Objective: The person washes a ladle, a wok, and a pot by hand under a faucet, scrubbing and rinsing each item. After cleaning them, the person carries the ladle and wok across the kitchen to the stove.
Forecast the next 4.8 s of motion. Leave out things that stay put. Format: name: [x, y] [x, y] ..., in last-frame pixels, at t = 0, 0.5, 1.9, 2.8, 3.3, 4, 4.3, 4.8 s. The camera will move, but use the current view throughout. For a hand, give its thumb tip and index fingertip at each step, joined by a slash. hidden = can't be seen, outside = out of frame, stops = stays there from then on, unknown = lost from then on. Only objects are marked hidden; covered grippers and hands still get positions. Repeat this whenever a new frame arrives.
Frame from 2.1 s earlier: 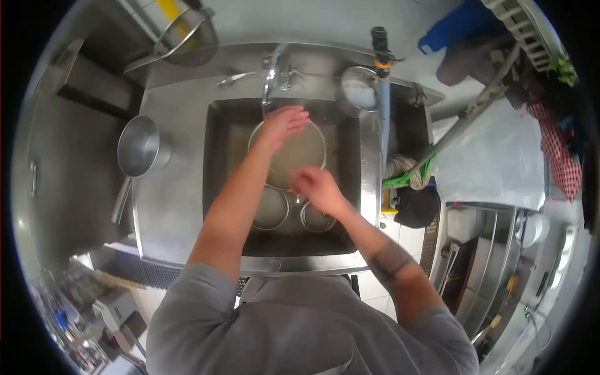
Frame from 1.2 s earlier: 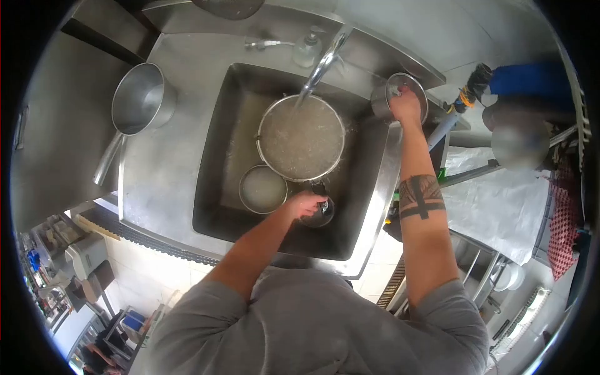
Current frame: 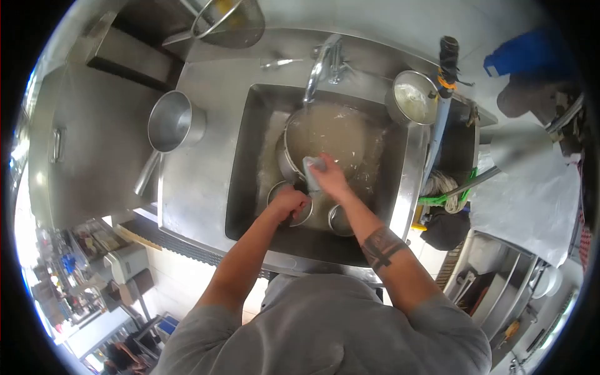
large steel pot with black handle: [321, 145] [312, 157] [264, 183] [179, 211] [197, 231] [190, 236] [188, 238] [191, 232]
grey scouring cloth: [313, 172] [316, 168] [284, 265] [199, 181] [212, 180] [215, 224] [185, 204] [183, 218]
left hand: [310, 196]/[302, 200] [304, 200]/[297, 193] [255, 258]/[242, 240] [206, 286]/[205, 279] [218, 297]/[223, 290] stops
right hand: [314, 158]/[323, 151] [307, 161]/[306, 160] [278, 260]/[272, 246] [206, 207]/[202, 196] [222, 197]/[220, 188] [224, 218]/[219, 214] [203, 212]/[194, 205] [195, 217]/[185, 210]

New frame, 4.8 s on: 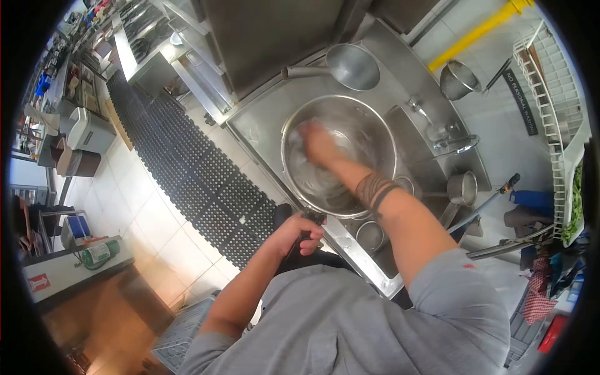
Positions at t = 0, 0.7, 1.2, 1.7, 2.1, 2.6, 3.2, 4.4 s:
large steel pot with black handle: [338, 157] [363, 159] [360, 165] [361, 174] [364, 168] [356, 162] [353, 154] [344, 149]
grey scouring cloth: [297, 138] hidden hidden [385, 147] [349, 194] [355, 132] [310, 136] [276, 144]
left hand: [320, 229]/[321, 225] [342, 232]/[338, 229] [343, 235]/[337, 235] [341, 240]/[339, 231] [339, 237]/[337, 228] [335, 232]/[331, 227] [333, 228]/[327, 227] [328, 221]/[325, 218]
right hand: [309, 146]/[303, 133] [338, 107]/[321, 112] [343, 93]/[334, 106] [383, 171]/[374, 158] [349, 200]/[348, 196] [354, 151]/[347, 141] [312, 139]/[307, 128] [280, 140]/[279, 127]

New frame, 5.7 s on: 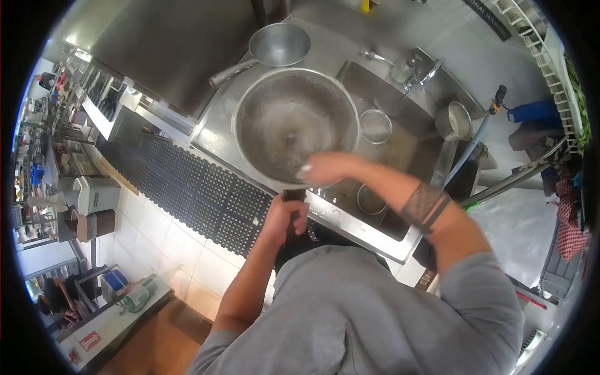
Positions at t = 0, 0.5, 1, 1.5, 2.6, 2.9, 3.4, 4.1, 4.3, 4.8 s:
large steel pot with black handle: [296, 128] [307, 135] [302, 131] [309, 131] [384, 124] [378, 127] [381, 124] [377, 129] [375, 127] [373, 121]
grey scouring cloth: [305, 172] [272, 156] [277, 158] [292, 167] [458, 121] stops
left hand: [304, 203]/[303, 201] [308, 212]/[304, 200] [304, 210]/[302, 198] [308, 204]/[305, 206] [377, 165]/[376, 164] [377, 166]/[368, 159] [359, 163]/[353, 153] [404, 98]/[394, 98] [388, 93]/[380, 92] [370, 163]/[355, 155]
right hand: [306, 177]/[304, 171] [283, 159]/[276, 149] [290, 152]/[281, 148] [299, 159]/[290, 156] [385, 68]/[376, 78] [383, 83]/[376, 90] [416, 111]/[401, 109] [400, 102]/[389, 115] [382, 104]/[377, 117] [386, 97]/[382, 98]

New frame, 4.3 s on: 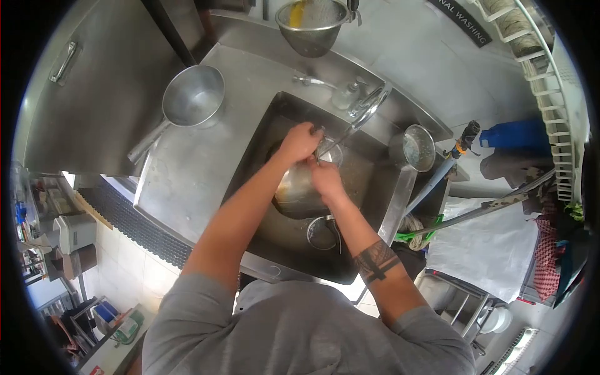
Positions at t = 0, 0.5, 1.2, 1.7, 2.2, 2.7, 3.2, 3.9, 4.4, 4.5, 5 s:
large steel pot with black handle: [305, 180] [306, 169] [309, 189] [293, 176] [301, 158] [309, 151] [327, 164] [329, 164] [326, 163] [324, 165] [316, 214]
left hand: [320, 135]/[312, 133] [304, 217]/[291, 205] [296, 246]/[294, 233] [281, 239]/[278, 225] [291, 222]/[287, 209] [310, 211]/[306, 199] [316, 220]/[314, 206] [314, 220]/[312, 205] [310, 221]/[310, 206] [308, 224]/[309, 208] [283, 240]/[290, 242]
right hand: [312, 153]/[309, 166] [318, 138]/[315, 138] [323, 114]/[317, 117] [347, 117]/[345, 121] [366, 148]/[360, 163] [344, 122]/[333, 153] [332, 101]/[310, 121] [318, 119]/[308, 151] [318, 124]/[307, 133] [314, 171]/[315, 170] [298, 223]/[319, 202]

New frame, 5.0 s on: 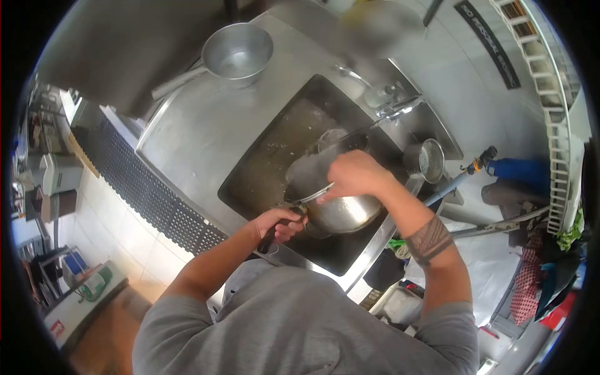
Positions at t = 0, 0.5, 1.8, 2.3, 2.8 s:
large steel pot with black handle: [339, 195] [332, 210] [358, 179] [324, 180] [319, 188]
left hand: [298, 215]/[303, 219] [299, 229]/[302, 239] [324, 234]/[326, 222] [291, 226]/[291, 210] [273, 240]/[267, 221]
right hand: [324, 199]/[345, 184] [315, 215]/[337, 192] [347, 153]/[345, 150] [375, 153]/[349, 146] [380, 214]/[354, 199]

